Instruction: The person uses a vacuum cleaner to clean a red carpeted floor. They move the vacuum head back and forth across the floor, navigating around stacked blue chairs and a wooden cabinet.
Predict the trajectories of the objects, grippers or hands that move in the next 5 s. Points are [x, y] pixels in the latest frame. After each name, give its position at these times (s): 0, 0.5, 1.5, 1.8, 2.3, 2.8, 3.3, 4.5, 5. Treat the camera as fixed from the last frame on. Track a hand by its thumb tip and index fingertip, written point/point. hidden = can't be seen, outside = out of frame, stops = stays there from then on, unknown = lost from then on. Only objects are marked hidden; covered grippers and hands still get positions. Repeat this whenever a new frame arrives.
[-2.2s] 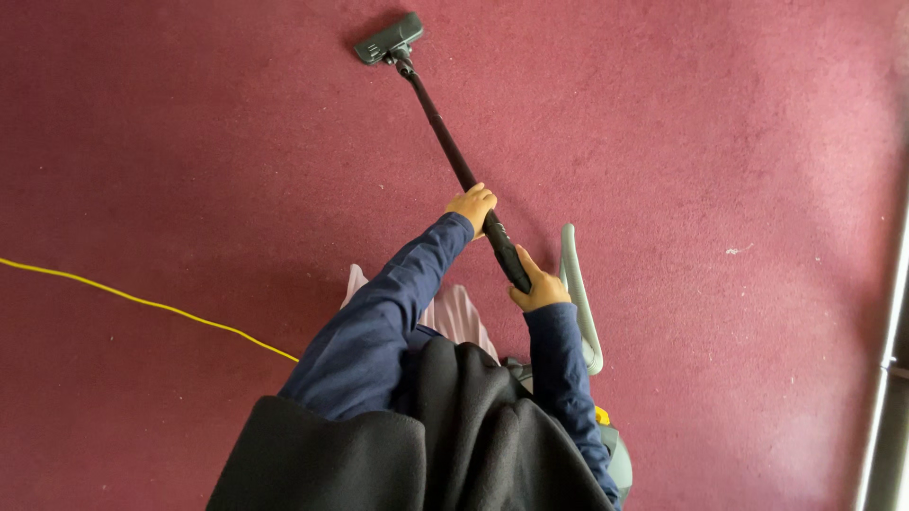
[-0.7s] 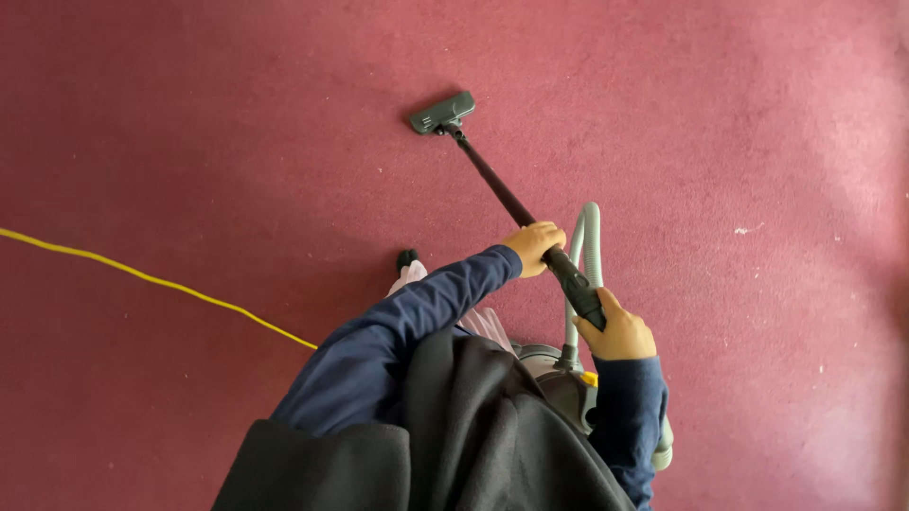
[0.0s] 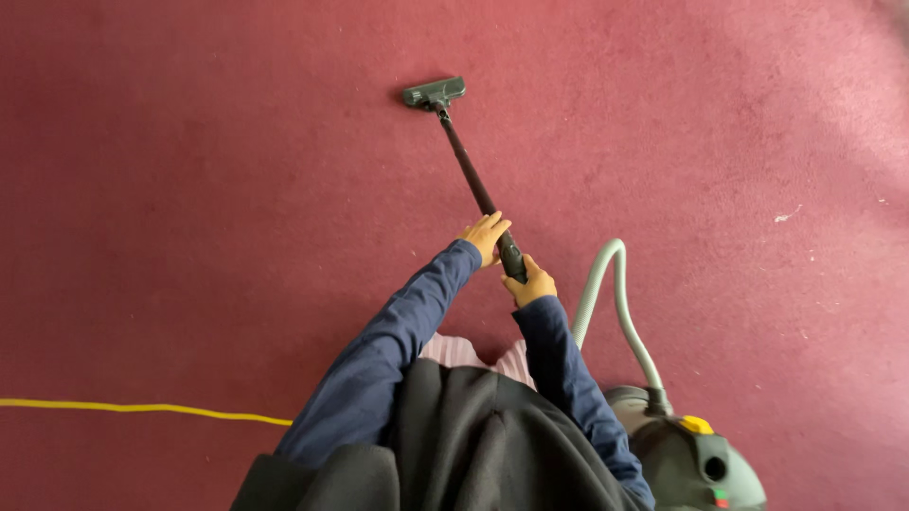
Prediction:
vacuum cleaner with black wand and floor head: [470, 173] [437, 132] outside outside outside outside outside outside outside
left hand: [497, 258]/[506, 224] [462, 217]/[471, 201] [433, 27]/[437, 10] outside [404, 9]/outside [361, 20]/outside outside outside outside
right hand: [504, 279]/[519, 260] [456, 255]/[478, 227] [438, 37]/[449, 15] [387, 13]/outside [405, 23]/[413, 5] [348, 17]/[362, 8] [347, 7]/[361, 6] outside outside

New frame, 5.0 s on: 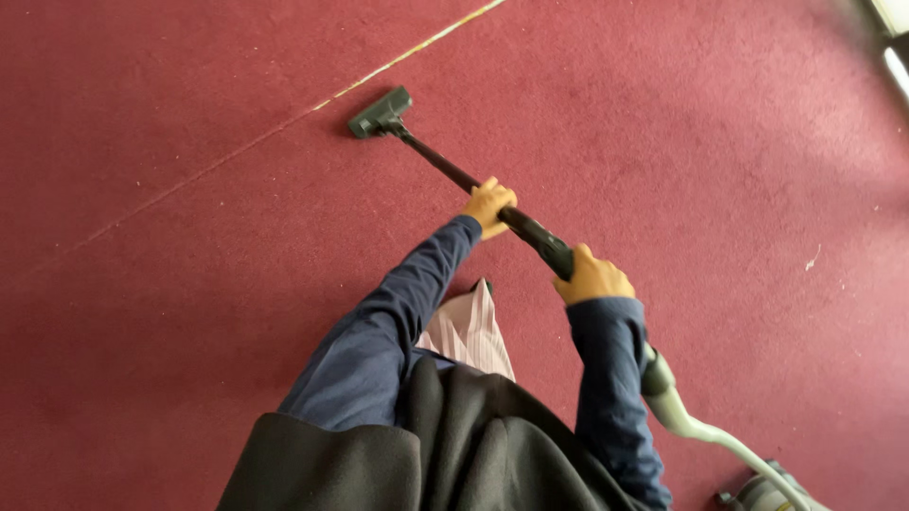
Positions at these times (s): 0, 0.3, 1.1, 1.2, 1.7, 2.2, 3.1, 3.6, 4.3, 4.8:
vacuum cleaner with black wand and floor head: [454, 173] [456, 133] [513, 93] [502, 68] outside outside outside outside outside outside
left hand: [512, 218]/[509, 208] [496, 163]/[495, 160] [553, 140]/[556, 137] [539, 129]/[541, 123] [460, 76]/[460, 71] [456, 19]/[455, 6] outside outside outside outside
right hand: [557, 278]/[573, 257] [536, 209]/[557, 181] [626, 181]/[654, 194] [608, 168]/[634, 179] [500, 101]/[524, 113] outside/[525, 11] outside outside outside outside

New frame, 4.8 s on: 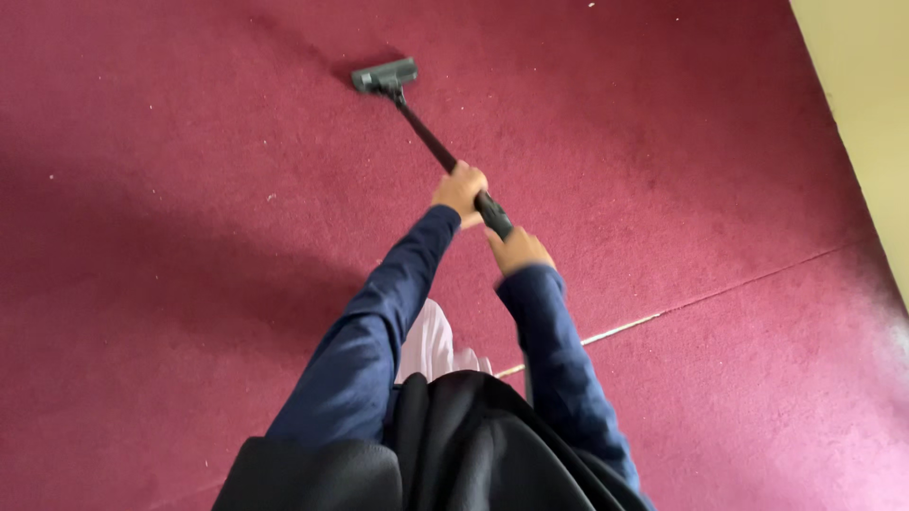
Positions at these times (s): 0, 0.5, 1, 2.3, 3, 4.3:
vacuum cleaner with black wand and floor head: [438, 149] [463, 192] [454, 205] [440, 259] [469, 309] [447, 212]
left hand: [487, 209]/[480, 192] [530, 268]/[526, 256] [516, 284]/[510, 268] [492, 330]/[486, 317] [526, 392]/[523, 372] [505, 274]/[497, 258]
right hand: [487, 234]/[507, 245] [536, 287]/[568, 306] [513, 307]/[534, 324] [475, 377]/[507, 395] [524, 471]/[560, 425] [500, 325]/[517, 275]

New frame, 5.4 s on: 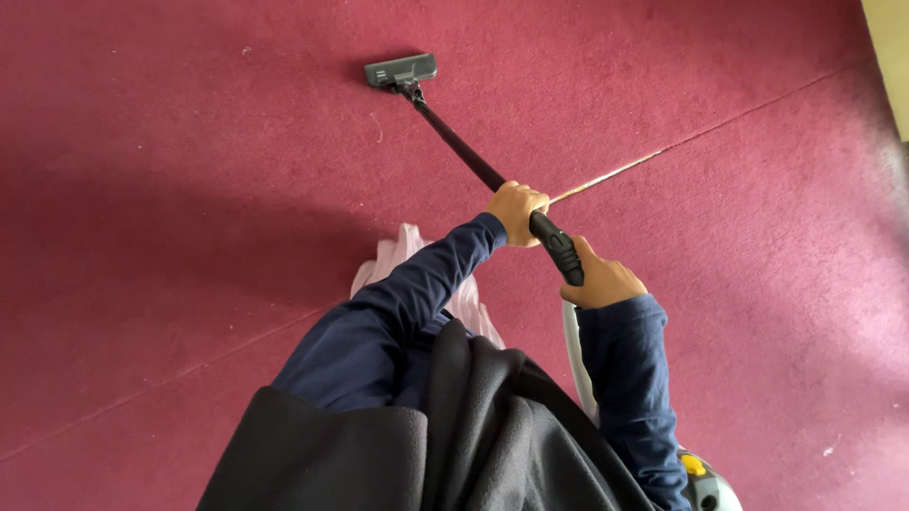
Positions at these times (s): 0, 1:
vacuum cleaner with black wand and floor head: [472, 159] [428, 255]
left hand: [545, 229]/[539, 217] [476, 308]/[476, 301]
right hand: [569, 292]/[572, 243] [499, 417]/[509, 386]

